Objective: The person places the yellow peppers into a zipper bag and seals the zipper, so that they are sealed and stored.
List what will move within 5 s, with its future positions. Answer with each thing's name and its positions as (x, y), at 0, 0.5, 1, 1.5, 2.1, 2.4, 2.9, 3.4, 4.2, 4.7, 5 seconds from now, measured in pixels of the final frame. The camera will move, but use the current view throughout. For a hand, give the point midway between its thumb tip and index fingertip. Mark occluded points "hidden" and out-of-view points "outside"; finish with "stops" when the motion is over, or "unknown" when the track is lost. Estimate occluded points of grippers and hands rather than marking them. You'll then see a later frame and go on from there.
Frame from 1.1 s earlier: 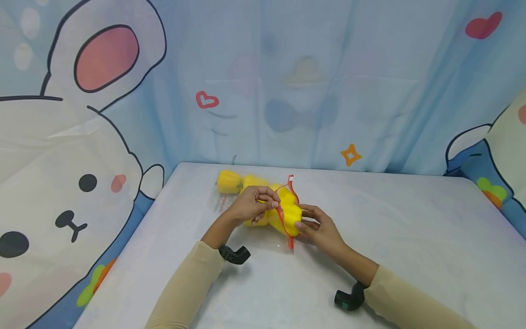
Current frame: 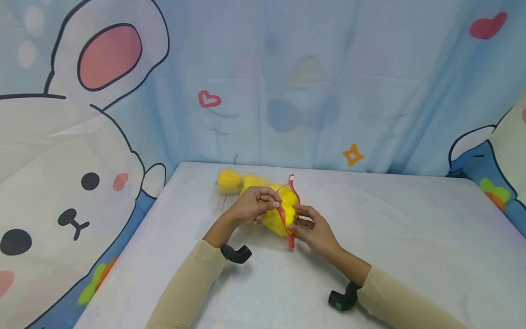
left hand: (293, 203) (293, 203) (292, 209) (294, 215) (294, 196) (293, 194) (302, 171) (310, 176) (309, 174) (310, 173) (310, 169)
right hand: (304, 215) (301, 216) (305, 214) (318, 194) (308, 184) (309, 183) (308, 182) (308, 181) (308, 175) (308, 177) (308, 180)

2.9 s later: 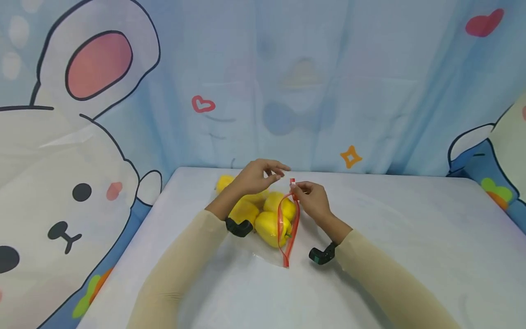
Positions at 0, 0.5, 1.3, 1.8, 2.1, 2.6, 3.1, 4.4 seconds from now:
clear bag with red zipper: (258, 218) (259, 220) (260, 220) (259, 219) (260, 217) (261, 216) (264, 217) (267, 211)
left hand: (298, 175) (307, 179) (306, 177) (307, 176) (307, 172) (308, 168) (310, 166) (308, 157)
right hand: (305, 185) (305, 185) (305, 179) (305, 180) (305, 184) (306, 192) (310, 199) (313, 227)

